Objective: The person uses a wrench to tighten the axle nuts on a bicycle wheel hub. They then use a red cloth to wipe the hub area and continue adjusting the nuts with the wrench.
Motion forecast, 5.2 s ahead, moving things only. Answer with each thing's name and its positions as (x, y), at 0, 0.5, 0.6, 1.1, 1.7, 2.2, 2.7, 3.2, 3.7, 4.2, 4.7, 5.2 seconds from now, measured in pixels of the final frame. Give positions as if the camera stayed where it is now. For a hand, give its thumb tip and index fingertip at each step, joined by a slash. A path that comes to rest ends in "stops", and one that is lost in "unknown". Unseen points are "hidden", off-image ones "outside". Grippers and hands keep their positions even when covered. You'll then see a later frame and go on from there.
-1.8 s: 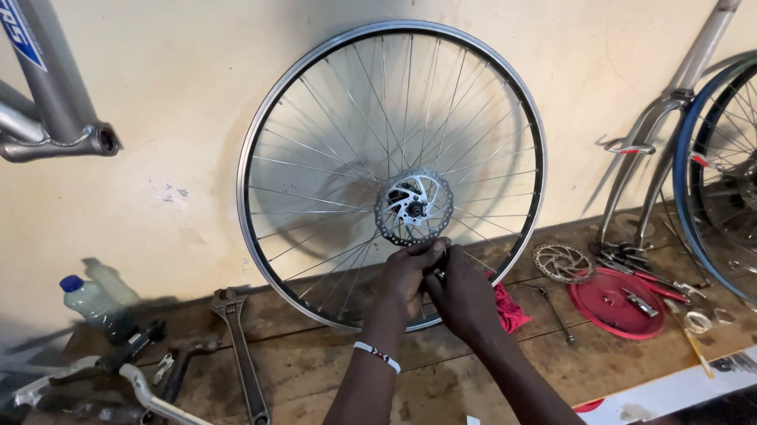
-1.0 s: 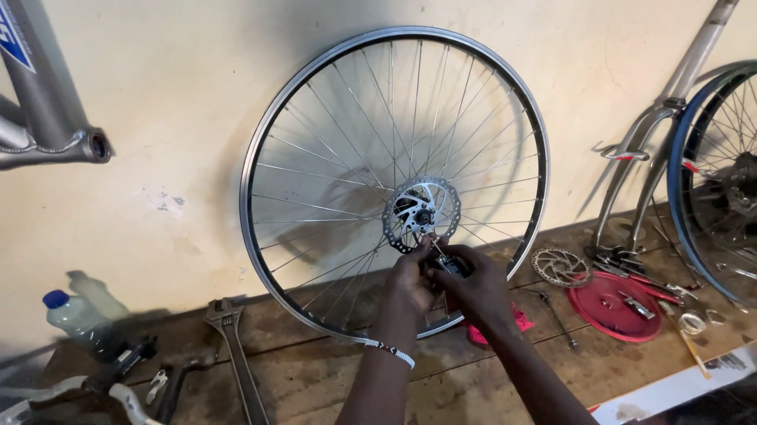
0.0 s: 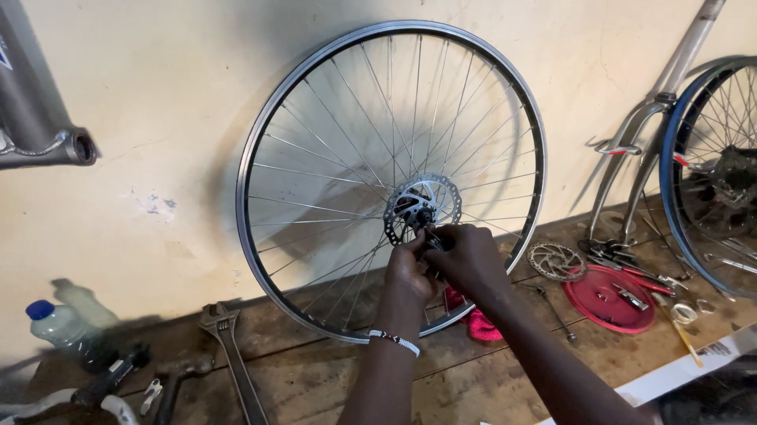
black folding multi-tool: (435, 242) (429, 259) (430, 257) (443, 242) (439, 245) (446, 254) (441, 249) (442, 241) (473, 249) (438, 287) (433, 300) (421, 291)
left hand: (424, 230)/(434, 229) (428, 219)/(439, 222) (428, 220)/(438, 223) (430, 233)/(438, 224) (425, 234)/(433, 239) (437, 229)/(442, 239) (426, 228)/(435, 231) (427, 223)/(436, 228) (430, 229)/(436, 230) (430, 260)/(440, 258) (431, 262)/(437, 272) (414, 251)/(409, 254)
right hand: (419, 254)/(428, 236) (422, 250)/(439, 262) (421, 246)/(437, 257) (421, 246)/(445, 258) (434, 229)/(444, 254) (434, 233)/(448, 270) (446, 231)/(452, 258) (432, 256)/(439, 228) (460, 242)/(477, 249) (439, 276)/(447, 266) (443, 278)/(436, 265) (448, 251)/(451, 241)

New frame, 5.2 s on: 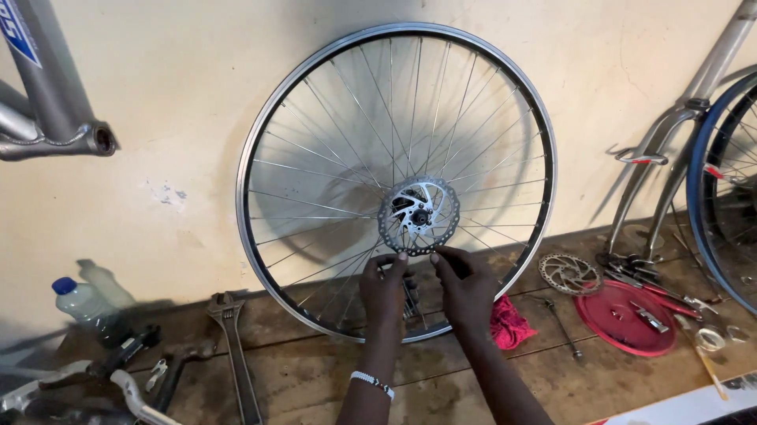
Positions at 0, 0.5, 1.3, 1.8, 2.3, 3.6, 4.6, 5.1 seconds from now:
black folding multi-tool: (406, 295) (362, 248) (352, 251) (406, 328) (433, 297) (432, 242) (430, 239) (436, 218)
left hand: (400, 253)/(397, 256) (380, 233)/(371, 228) (368, 231)/(358, 231) (394, 290)/(406, 300) (422, 273)/(431, 279) (378, 199)/(378, 208) (381, 192)/(380, 209) (382, 200)/(380, 212)
right hand: (432, 255)/(437, 246) (416, 231)/(421, 224) (418, 243)/(424, 241) (441, 345)/(438, 336) (440, 274)/(438, 272) (433, 232)/(422, 248) (432, 220)/(430, 228) (427, 229)/(430, 227)

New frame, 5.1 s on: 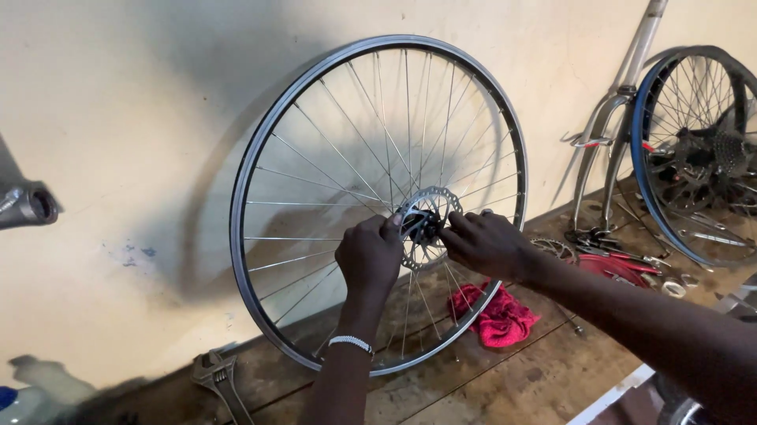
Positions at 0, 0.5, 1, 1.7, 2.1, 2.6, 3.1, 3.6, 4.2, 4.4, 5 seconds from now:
black folding multi-tool: (455, 230) (473, 257) (455, 237) (473, 251) (466, 250) (455, 237) (468, 251) (457, 232) (451, 229) (447, 228) (446, 254)
right hand: (448, 243)/(450, 240) (438, 253)/(444, 257) (466, 255)/(468, 250) (452, 225)/(452, 239) (446, 225)/(447, 236) (441, 227)/(450, 245) (435, 246)/(444, 249) (441, 230)/(460, 243) (451, 224)/(447, 236) (446, 221)/(443, 233) (433, 250)/(427, 235)

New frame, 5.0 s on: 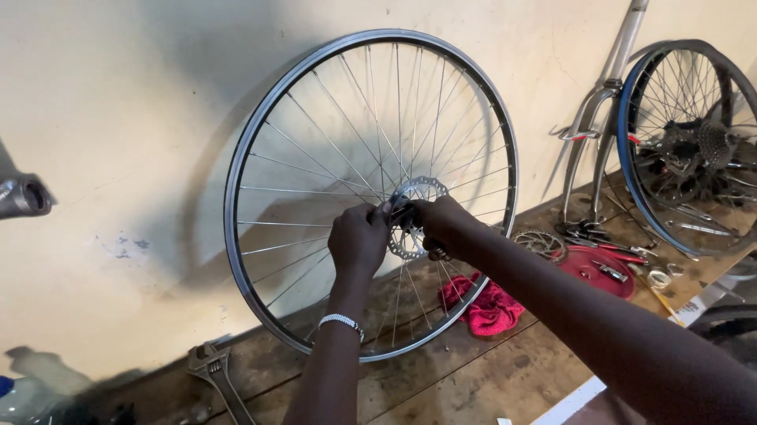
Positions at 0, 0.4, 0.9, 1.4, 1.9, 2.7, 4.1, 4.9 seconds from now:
black folding multi-tool: (433, 244) (430, 233) (427, 220) (441, 227) (505, 322) (508, 363) (480, 302) (465, 288)
left hand: (384, 208)/(384, 218) (383, 211)/(384, 220) (389, 212)/(384, 209) (390, 211)/(386, 210) (414, 293)/(417, 302) (447, 356)/(451, 345) (456, 271)/(456, 269) (439, 252)/(444, 263)
right hand: (419, 240)/(414, 226) (430, 229)/(430, 216) (415, 223)/(429, 219) (424, 229)/(442, 231) (483, 307)/(495, 302) (493, 364)/(489, 344) (468, 313)/(472, 283) (449, 296)/(451, 272)

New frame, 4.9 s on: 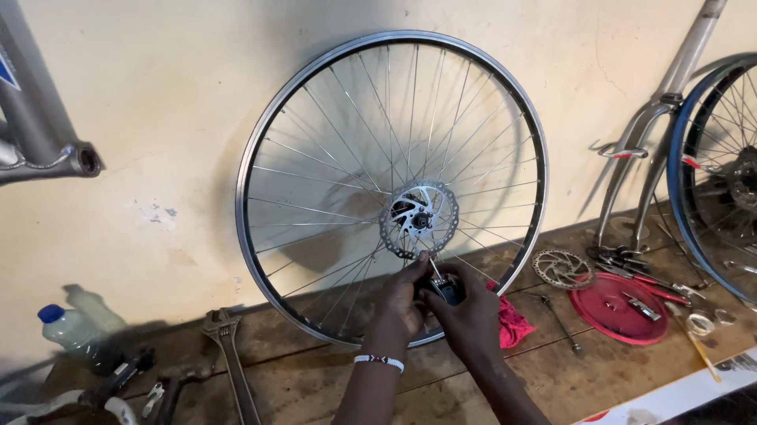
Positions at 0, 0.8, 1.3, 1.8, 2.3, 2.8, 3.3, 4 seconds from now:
black folding multi-tool: (446, 289) (430, 261) (429, 255) (432, 252) (425, 251) (438, 255) (437, 262) (440, 256)
left hand: (427, 250)/(432, 263) (420, 235)/(422, 249) (418, 232)/(421, 244) (389, 248)/(381, 245) (384, 247)/(383, 253) (416, 241)/(415, 257) (423, 238)/(429, 248) (416, 245)/(436, 247)
right hand: (425, 294)/(432, 271) (411, 265)/(424, 243) (416, 259)/(424, 236) (412, 255)/(425, 238) (409, 241)/(418, 241) (423, 230)/(416, 244) (429, 237)/(427, 254) (421, 270)/(451, 256)

